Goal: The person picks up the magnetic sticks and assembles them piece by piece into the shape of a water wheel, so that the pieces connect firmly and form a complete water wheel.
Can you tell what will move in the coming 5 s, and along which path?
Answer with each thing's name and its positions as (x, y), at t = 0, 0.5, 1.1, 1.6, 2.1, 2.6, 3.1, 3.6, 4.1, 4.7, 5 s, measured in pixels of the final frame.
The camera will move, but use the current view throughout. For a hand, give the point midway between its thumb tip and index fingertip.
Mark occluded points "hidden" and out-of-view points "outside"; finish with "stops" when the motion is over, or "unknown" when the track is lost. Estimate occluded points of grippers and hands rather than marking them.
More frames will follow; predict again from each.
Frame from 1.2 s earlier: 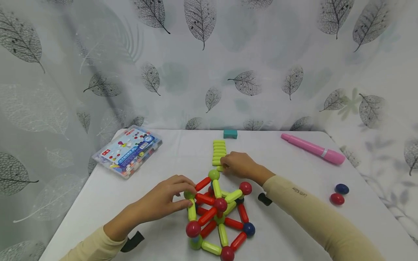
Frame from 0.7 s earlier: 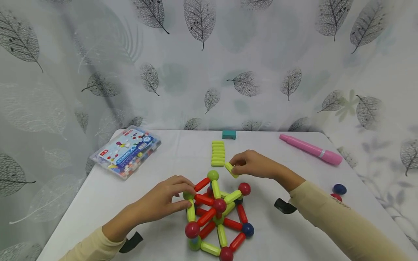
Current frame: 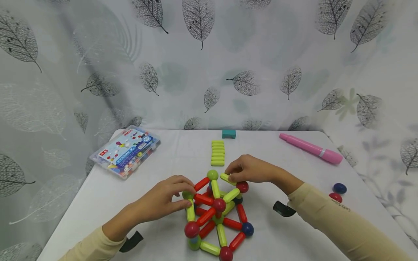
lime green magnetic stick: (229, 179) (227, 181) (227, 180) (227, 181) (227, 181) (218, 179) (198, 193) (196, 204) (194, 203) (197, 212) (197, 212)
left hand: (196, 202) (196, 202) (196, 199) (196, 181) (198, 188) (193, 205) (208, 244) (200, 196) (198, 182) (194, 189) (191, 189)
right hand: (228, 179) (228, 179) (237, 176) (234, 247) outside (239, 253) (250, 212) (255, 201) (254, 229) (257, 207) (261, 195)

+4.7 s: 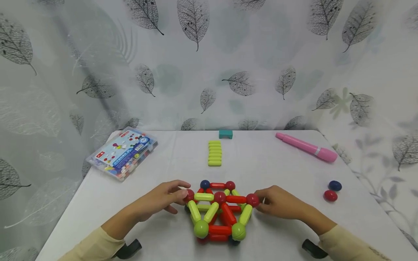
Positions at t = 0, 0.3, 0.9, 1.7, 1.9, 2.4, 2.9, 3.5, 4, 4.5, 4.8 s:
magnetic stick-and-ball water wheel: (219, 211) (220, 211) (220, 211) (219, 211) (220, 211) (221, 205) (222, 202) stops
lime green magnetic stick: (194, 211) (194, 211) (194, 211) (194, 211) (195, 211) (195, 216) (196, 223) stops
left hand: (191, 189) (189, 188) (190, 191) (192, 189) (193, 189) (193, 186) (194, 191) (195, 198) stops
right hand: (254, 205) (258, 194) (254, 195) (249, 194) (250, 194) (251, 191) (253, 194) (252, 203) stops

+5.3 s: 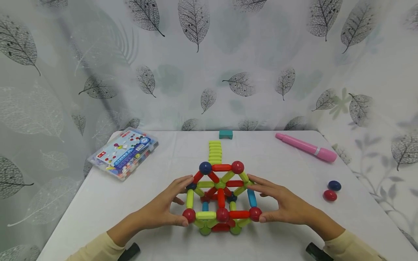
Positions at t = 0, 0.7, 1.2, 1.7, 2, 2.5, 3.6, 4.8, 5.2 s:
lime green magnetic stick: (216, 162) (216, 162) (216, 162) (216, 163) (216, 163) (217, 163) (249, 154) (243, 182) (242, 182)
right hand: (253, 201) (250, 165) (228, 163) (220, 165) (220, 167) (220, 166) (250, 158) (243, 183) (242, 183)

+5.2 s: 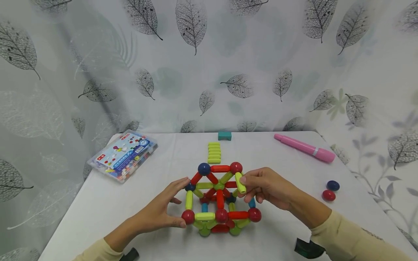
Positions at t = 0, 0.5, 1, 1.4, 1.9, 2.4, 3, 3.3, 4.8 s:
lime green magnetic stick: (214, 161) (214, 161) (214, 161) (213, 161) (214, 161) (231, 150) (259, 148) (249, 172) (232, 209)
right hand: (240, 183) (248, 166) (219, 162) (215, 164) (216, 164) (232, 153) (259, 151) (248, 176) (314, 160)

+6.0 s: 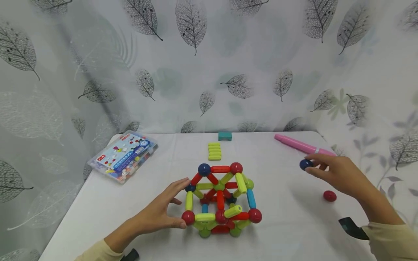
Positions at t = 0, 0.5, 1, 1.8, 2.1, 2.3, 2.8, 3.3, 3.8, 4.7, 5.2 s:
dark blue magnetic ball: (306, 165) (256, 198) (244, 201) stops
lime green magnetic stick: (215, 158) (215, 158) (215, 158) (215, 158) (215, 158) (215, 158) (215, 158) (213, 158) (213, 158) (249, 158) (258, 198)
right hand: (308, 169) (259, 200) (246, 205) (238, 206) (242, 203) (252, 184) (240, 157) (219, 161) (218, 162) (250, 162) (259, 200)

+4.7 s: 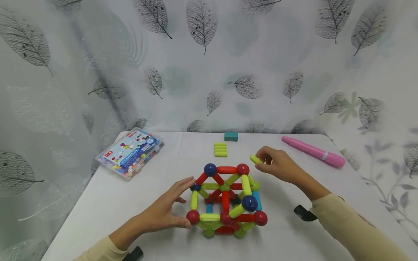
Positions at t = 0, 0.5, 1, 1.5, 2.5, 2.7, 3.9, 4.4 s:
lime green magnetic stick: (257, 160) (266, 201) (258, 210) (257, 212) stops
right hand: (257, 164) (266, 203) (258, 213) (257, 215) (260, 214) (262, 212) (267, 195) (266, 195)

